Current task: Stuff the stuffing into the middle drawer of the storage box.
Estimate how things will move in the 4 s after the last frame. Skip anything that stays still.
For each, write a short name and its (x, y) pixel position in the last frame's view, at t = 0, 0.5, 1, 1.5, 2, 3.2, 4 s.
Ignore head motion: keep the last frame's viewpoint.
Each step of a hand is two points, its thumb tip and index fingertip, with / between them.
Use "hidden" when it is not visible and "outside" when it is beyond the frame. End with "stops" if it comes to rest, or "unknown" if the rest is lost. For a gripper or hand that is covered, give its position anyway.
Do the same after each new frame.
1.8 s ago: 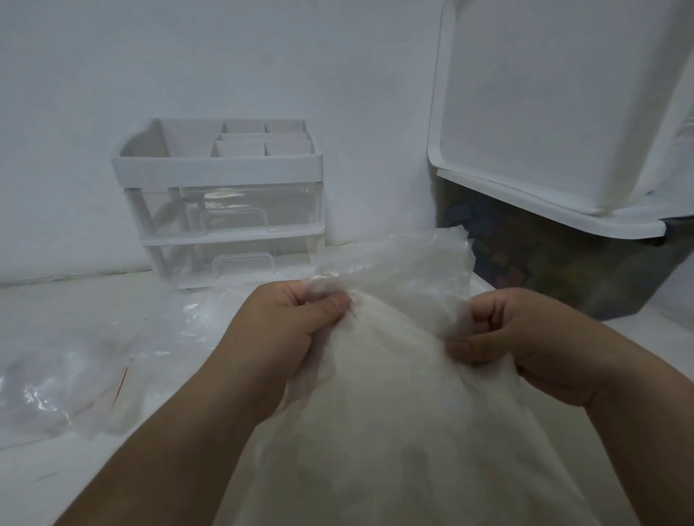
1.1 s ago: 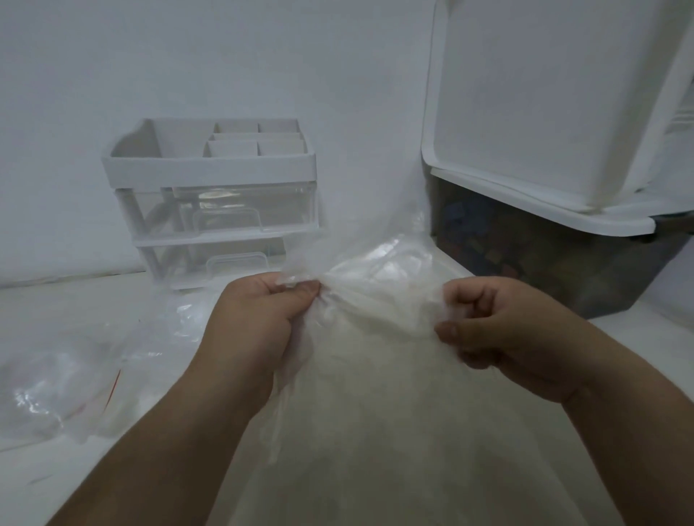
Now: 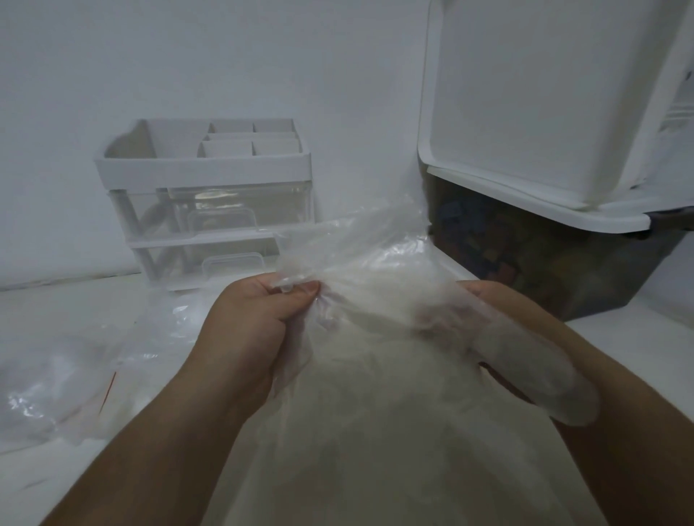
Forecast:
clear disposable plastic glove: (385, 304) (381, 308) (382, 314) (399, 332) (428, 323) (318, 217) (213, 298)
left hand: (317, 287)/(337, 300) (322, 292)/(341, 305) (325, 299)/(338, 314) (354, 316)/(355, 346) (266, 283)/(274, 296) (253, 187)/(240, 186) (171, 298)/(167, 309)

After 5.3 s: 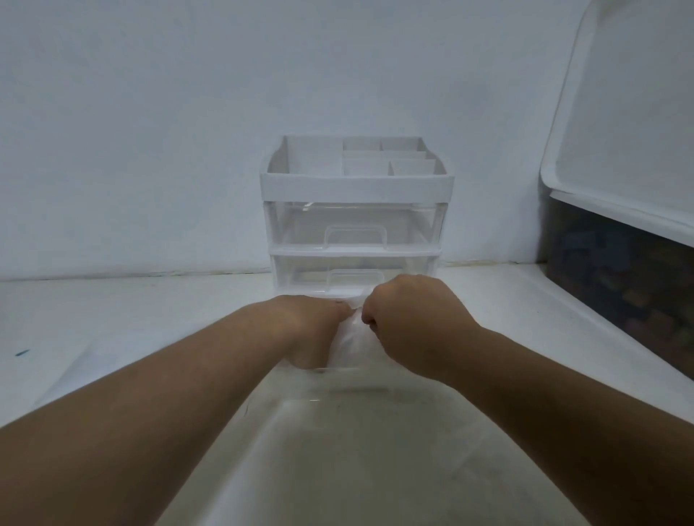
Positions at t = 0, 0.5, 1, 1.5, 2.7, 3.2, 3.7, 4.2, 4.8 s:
clear disposable plastic glove: (352, 336) (357, 338) (365, 337) (369, 334) (391, 326) (389, 333) (387, 345) stops
clear disposable plastic glove: hidden hidden hidden hidden hidden (521, 456) (590, 504) (574, 448) (555, 424)
left hand: (325, 360)/(356, 311) (310, 338)/(344, 322) (320, 360)/(358, 319) (305, 358)/(348, 326) (364, 344)/(407, 326) (422, 290)/(456, 290) (537, 424)/(527, 388) (518, 394)/(519, 410) (508, 363)/(514, 380)
right hand: (375, 309)/(372, 323) (377, 346)/(363, 326) (389, 317)/(371, 318) (421, 384)/(386, 345) (401, 377)/(360, 342) (595, 366)/(592, 373) (546, 432)/(547, 430) (578, 380)/(584, 355) (573, 365)/(540, 358)

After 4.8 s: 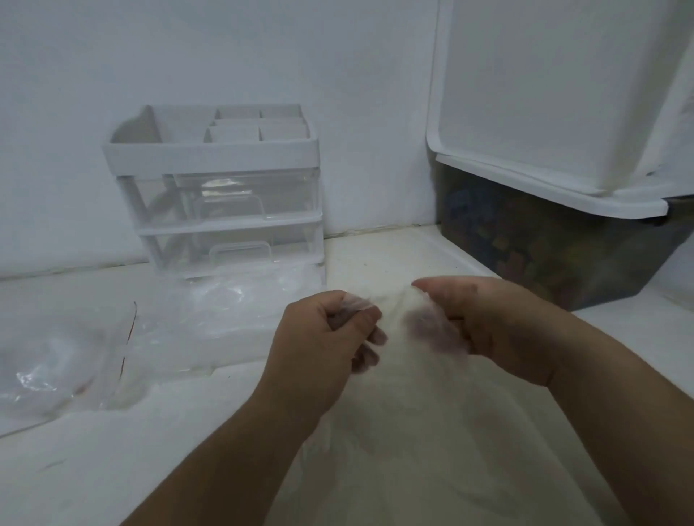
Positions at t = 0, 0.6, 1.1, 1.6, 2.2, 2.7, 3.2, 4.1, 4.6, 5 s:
clear disposable plastic glove: (407, 352) (396, 346) (390, 333) (370, 301) (391, 285) (348, 266) (212, 260) (198, 283) (216, 299) (214, 310)
left hand: (371, 308)/(376, 322) (356, 269)/(354, 281) (327, 271)/(343, 291) (275, 259)/(298, 270) (337, 284)/(336, 287) (301, 287)/(300, 293) (176, 278)/(172, 287) (186, 292)/(182, 301) (225, 300)/(226, 306) (219, 276)/(219, 278)
right hand: (416, 299)/(405, 300) (421, 331)/(426, 325) (424, 274)/(413, 280) (453, 270)/(443, 274) (486, 225)/(468, 238) (414, 324)/(394, 304) (255, 236)/(238, 235) (227, 310)/(222, 284) (229, 336)/(240, 298) (231, 332)/(228, 317)

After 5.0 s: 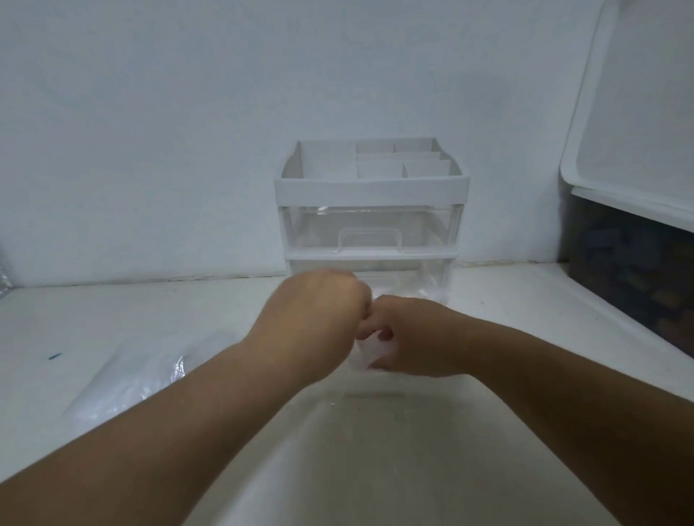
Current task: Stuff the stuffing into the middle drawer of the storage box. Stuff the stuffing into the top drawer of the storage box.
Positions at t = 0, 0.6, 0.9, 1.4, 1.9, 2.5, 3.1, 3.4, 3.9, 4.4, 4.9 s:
clear disposable plastic glove: (371, 347) (380, 341) (378, 341) (390, 337) (367, 331) stops
clear zip bag with red seal: (146, 377) (146, 377) (146, 377) (146, 377) (146, 377) (146, 377) (113, 494) (150, 483) (154, 454) (164, 431) (164, 431)
crumpled wad of plastic gloves: hidden hidden hidden hidden hidden (203, 371) (187, 430) (208, 437) (256, 428) (475, 382) (541, 424)
left hand: (360, 308)/(358, 309) (347, 367)/(366, 310) (345, 364)/(360, 316) (344, 359)/(357, 323) (319, 332)/(333, 330) (158, 397)/(224, 313) (185, 482)/(190, 383) (193, 496)/(201, 384) (198, 488)/(201, 365) (444, 425)/(428, 292) (556, 394)/(515, 397)
right hand: (362, 364)/(355, 345) (411, 352)/(406, 343) (407, 340)/(388, 328) (434, 398)/(410, 363) (417, 378)/(396, 324) (347, 385)/(326, 363) (256, 461)/(200, 448) (234, 448)/(228, 389) (294, 423)/(294, 405) (500, 372)/(501, 388) (549, 444)/(518, 398)

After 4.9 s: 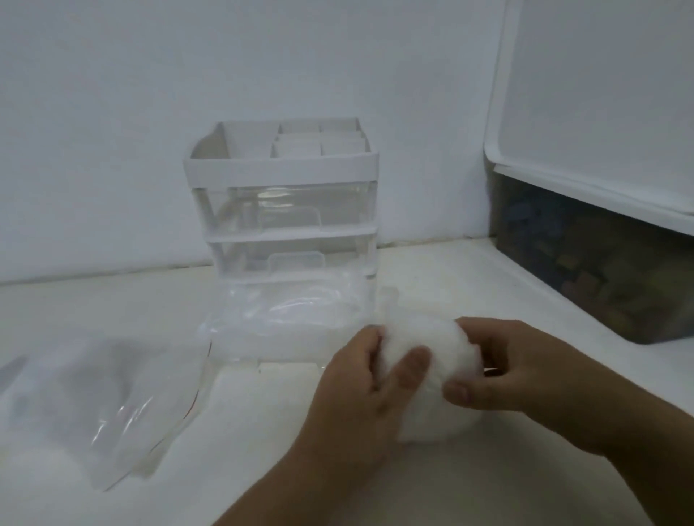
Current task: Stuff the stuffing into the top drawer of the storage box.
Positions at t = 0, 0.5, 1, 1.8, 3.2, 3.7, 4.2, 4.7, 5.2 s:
crumpled wad of plastic gloves: (428, 374) (398, 394) (377, 387) (448, 356) (497, 344) (501, 308) (485, 306) (524, 352) (535, 313)
left hand: (434, 345)/(415, 355) (178, 295)/(187, 312) (219, 327)/(221, 322) (366, 338)/(361, 311) (426, 341)/(443, 333) (549, 378)/(470, 295) (467, 334)/(450, 308) (459, 380)/(493, 352) (559, 395)/(517, 394)
right hand: (431, 390)/(418, 355) (422, 397)/(403, 376) (399, 389)/(381, 352) (464, 338)/(455, 334) (496, 331)/(480, 340) (516, 283)/(498, 285) (515, 292)/(485, 286) (520, 299)/(484, 316) (535, 307)/(524, 300)

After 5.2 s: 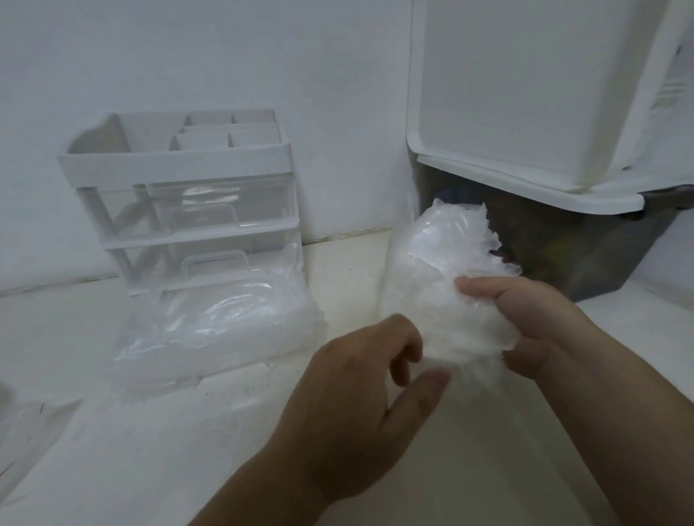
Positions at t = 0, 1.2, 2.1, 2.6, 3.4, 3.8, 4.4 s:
crumpled wad of plastic gloves: (450, 293) (407, 319) (435, 319) (433, 330) (423, 358) (420, 368) (411, 414)
clear disposable plastic glove: hidden hidden hidden hidden hidden (409, 293) (414, 274)
left hand: (454, 368)/(423, 372) (370, 326)/(376, 327) (444, 353)/(424, 317) (421, 387)/(408, 387) (416, 356)/(367, 397) (408, 385)/(421, 379) (367, 281)/(379, 295)
right hand: (449, 287)/(441, 281) (413, 307)/(422, 267) (457, 280)/(448, 261) (469, 259)/(468, 238) (415, 393)/(403, 315) (418, 336)/(414, 299) (440, 262)/(422, 280)

